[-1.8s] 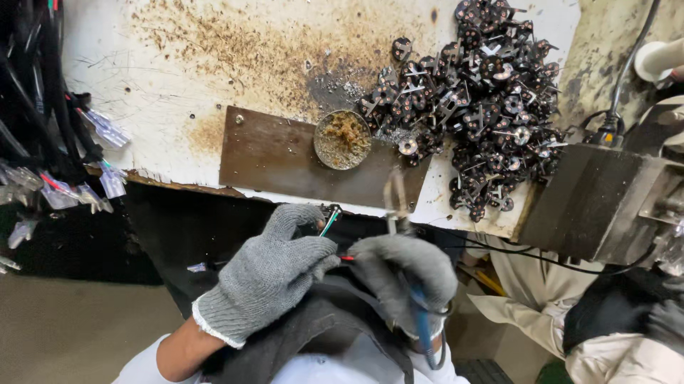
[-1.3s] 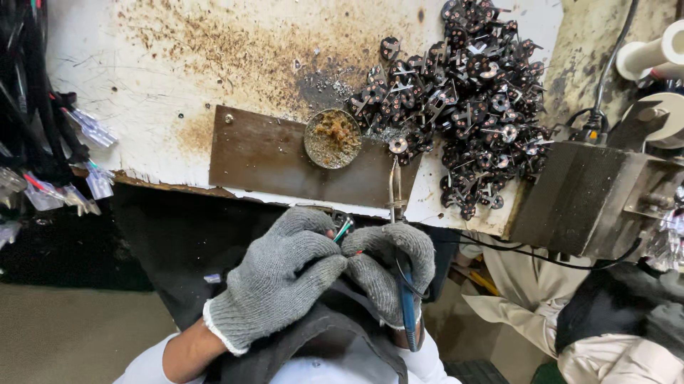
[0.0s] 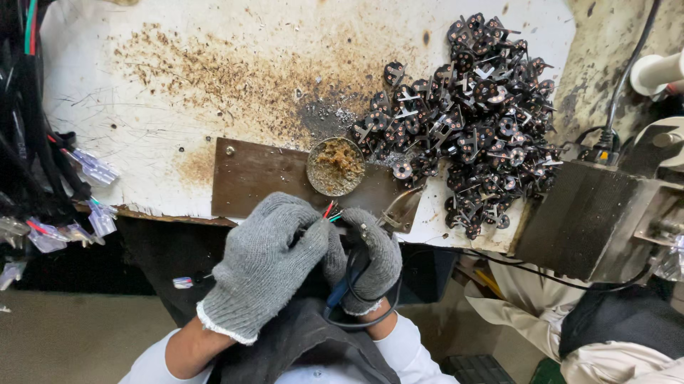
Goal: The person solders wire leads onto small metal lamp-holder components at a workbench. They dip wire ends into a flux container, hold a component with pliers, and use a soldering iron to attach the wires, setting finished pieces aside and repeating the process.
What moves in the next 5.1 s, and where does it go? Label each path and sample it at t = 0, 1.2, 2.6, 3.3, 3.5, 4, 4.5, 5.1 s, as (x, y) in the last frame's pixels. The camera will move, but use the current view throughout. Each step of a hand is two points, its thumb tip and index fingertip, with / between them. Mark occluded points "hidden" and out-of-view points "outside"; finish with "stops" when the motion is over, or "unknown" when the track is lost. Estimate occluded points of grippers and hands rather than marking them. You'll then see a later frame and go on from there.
blue-handled soldering iron: (363, 251) (359, 245) (360, 246) (402, 279) (398, 280) (395, 278) (411, 272) (394, 283)
black cable with coloured leads and clear connector: (318, 221) (313, 224) (304, 229) (310, 232) stops
round black lamp-holder component: (335, 211) (344, 219) (318, 216) stops
right hand: (325, 233)/(345, 216) (319, 234)/(345, 212) (333, 220)/(344, 215) (368, 272)/(373, 250) (367, 274)/(370, 251) (363, 279)/(365, 254) (387, 270)/(385, 246) (348, 286)/(351, 263)

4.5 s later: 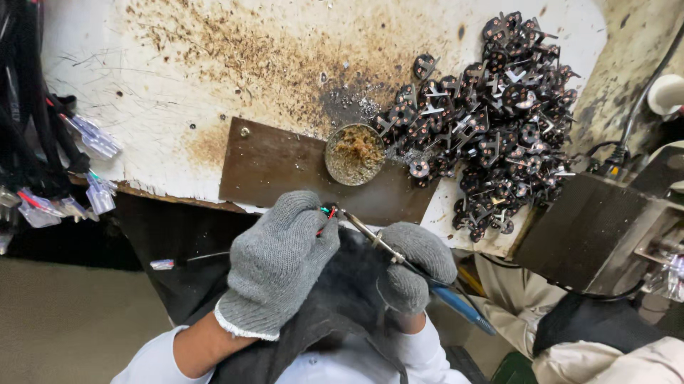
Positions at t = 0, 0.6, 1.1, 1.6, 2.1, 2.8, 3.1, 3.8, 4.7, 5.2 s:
blue-handled soldering iron: (415, 270) (395, 280) (394, 280) (447, 250) (451, 242) (442, 251) (423, 258) (431, 224) (404, 267) (365, 240)
black cable with coloured leads and clear connector: (323, 222) (322, 223) (322, 222) (322, 218) (326, 212) (283, 200) (282, 202) (282, 203) (308, 207) (310, 211)
round black lamp-holder component: (330, 209) (331, 209) (330, 210) (332, 206) (335, 202) (294, 186) (294, 189) (295, 187) (316, 203) (324, 203)
round black lamp-holder component: (419, 169) (419, 169) (419, 169) (419, 169) (419, 169) (413, 199) (415, 208) (411, 195) (377, 205) (377, 205)
left hand: (335, 227)/(325, 220) (334, 232)/(325, 220) (332, 230)/(322, 221) (336, 226)/(325, 217) (338, 221)/(326, 215) (301, 202)/(284, 197) (301, 208)/(284, 204) (302, 206)/(283, 202) (317, 217)/(305, 215) (321, 208)/(309, 201)
right hand: (391, 267)/(389, 241) (349, 280)/(353, 256) (367, 266)/(371, 244) (422, 232)/(424, 220) (428, 231)/(466, 210) (426, 206)/(439, 205) (406, 225)/(416, 232) (419, 195)/(432, 189) (379, 228)/(396, 222) (365, 219)/(361, 205)

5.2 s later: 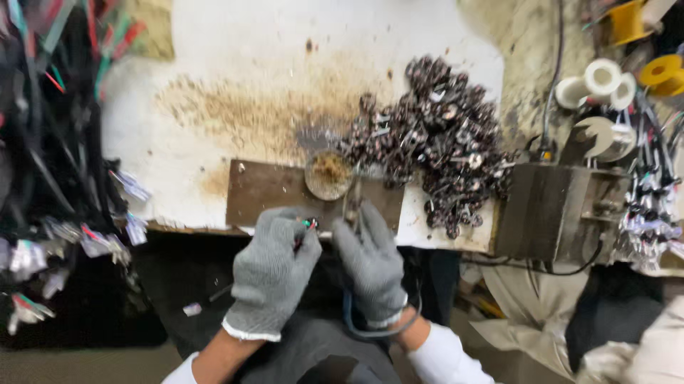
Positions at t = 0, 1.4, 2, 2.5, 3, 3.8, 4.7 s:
blue-handled soldering iron: (352, 251) (436, 236) (414, 230) (420, 253) (409, 262) (395, 257) (397, 240)
black cable with coloured leads and clear connector: hidden outside (235, 255) (314, 263) (331, 250) (336, 284) (306, 203)
left hand: (311, 229)/(299, 224) outside (229, 267)/(228, 231) (318, 276)/(319, 270) (330, 256)/(329, 253) (328, 291)/(331, 280) (319, 197)/(312, 201)
right hand: (350, 234)/(342, 219) (420, 220)/(425, 202) (385, 228)/(403, 204) (393, 256)/(413, 225) (371, 254)/(411, 215) (354, 267)/(380, 227) (368, 227)/(398, 213)

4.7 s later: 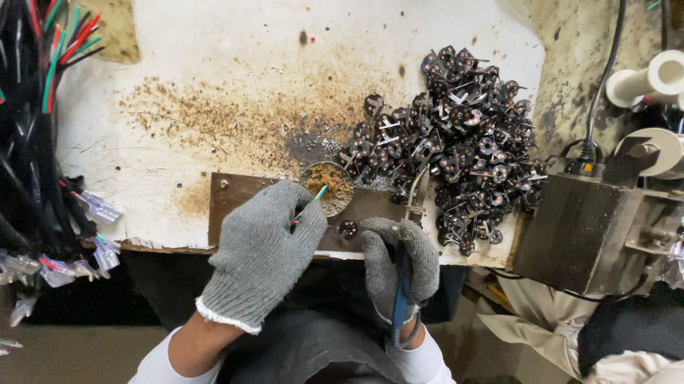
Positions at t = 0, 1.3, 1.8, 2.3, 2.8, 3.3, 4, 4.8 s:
blue-handled soldering iron: (404, 256) (373, 273) (491, 298) (420, 253) (390, 271) (374, 274) (401, 305) (391, 302)
black cable with coloured leads and clear connector: (301, 215) (297, 255) (305, 264) (303, 257) (293, 222) (286, 253) (314, 251) (312, 254)
round black lamp-holder component: (347, 228) (334, 240) (394, 214) (399, 223) (361, 239) (339, 238) (317, 237) (316, 244)
left hand: (316, 210)/(309, 213) (310, 254)/(305, 238) (317, 263)/(311, 248) (317, 256)/(312, 245) (311, 210)/(298, 219) (301, 247)/(298, 230) (315, 264)/(308, 252) (320, 266)/(303, 260)
right hand: (372, 238)/(406, 228) (342, 255)/(360, 230) (469, 304)/(486, 284) (393, 225)/(418, 213) (357, 244)/(373, 230) (344, 241)/(355, 229) (371, 293)/(372, 275) (364, 295)/(363, 273)

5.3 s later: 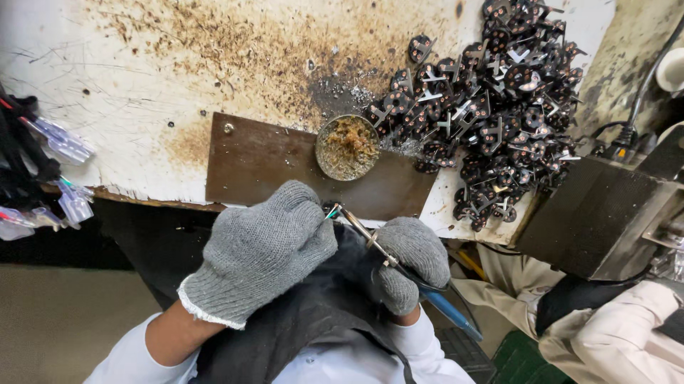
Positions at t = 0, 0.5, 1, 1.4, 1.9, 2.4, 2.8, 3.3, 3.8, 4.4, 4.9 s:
blue-handled soldering iron: (404, 272) (387, 277) (392, 270) (536, 301) (437, 231) (441, 225) (444, 209) (446, 205) (447, 226) (511, 266) (421, 272)
black cable with coloured leads and clear connector: (325, 218) (325, 217) (325, 214) (325, 212) (321, 210) (264, 269) (628, 335) (591, 316) (566, 334) (415, 272) (321, 234)
left hand: (333, 234)/(312, 228) (331, 229)/(313, 221) (333, 228)/(313, 221) (332, 222)/(309, 222) (331, 218)/(310, 219) (477, 328)/(446, 311) (408, 361)/(389, 346) outside (400, 371)/(386, 365) (399, 323)/(388, 319) (336, 259)/(330, 233)
right hand: (371, 254)/(375, 236) (366, 272)/(372, 243) (375, 259)/(372, 238) (521, 291)/(506, 265) (412, 196)/(425, 194) (418, 205)/(428, 180) (448, 208)/(464, 183) (435, 235)/(449, 209) (438, 214)/(448, 189) (496, 252)/(516, 238) (378, 267)/(396, 253)

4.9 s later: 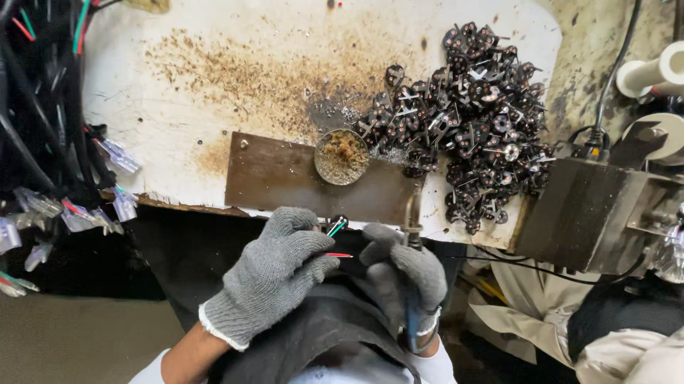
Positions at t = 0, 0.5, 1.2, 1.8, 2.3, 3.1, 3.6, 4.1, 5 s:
blue-handled soldering iron: (413, 267) (407, 259) (417, 245) (365, 248) (368, 245) (414, 279) (402, 279) stops
black cable with coloured leads and clear connector: (323, 239) (352, 257) (326, 197) (313, 226) (316, 221) (330, 220) (330, 217) (329, 216) (335, 217)
round black lamp-holder component: (339, 222) (342, 215) (347, 205) (337, 223) (332, 211) stops
left hand: (337, 262)/(330, 238) (348, 268)/(346, 254) (339, 202)/(326, 199) (323, 224)/(316, 214) (327, 234)/(314, 221) (334, 236)/(322, 224) (337, 240)/(328, 220) (337, 238)/(324, 227) (339, 242)/(330, 227)
right hand: (374, 266)/(389, 250) (358, 275)/(397, 232) (376, 224)/(418, 210) (318, 249)/(350, 236) (341, 225)/(349, 219) (384, 270)/(385, 255) (370, 270)/(374, 252) (378, 273)/(380, 249) (379, 270)/(380, 251)

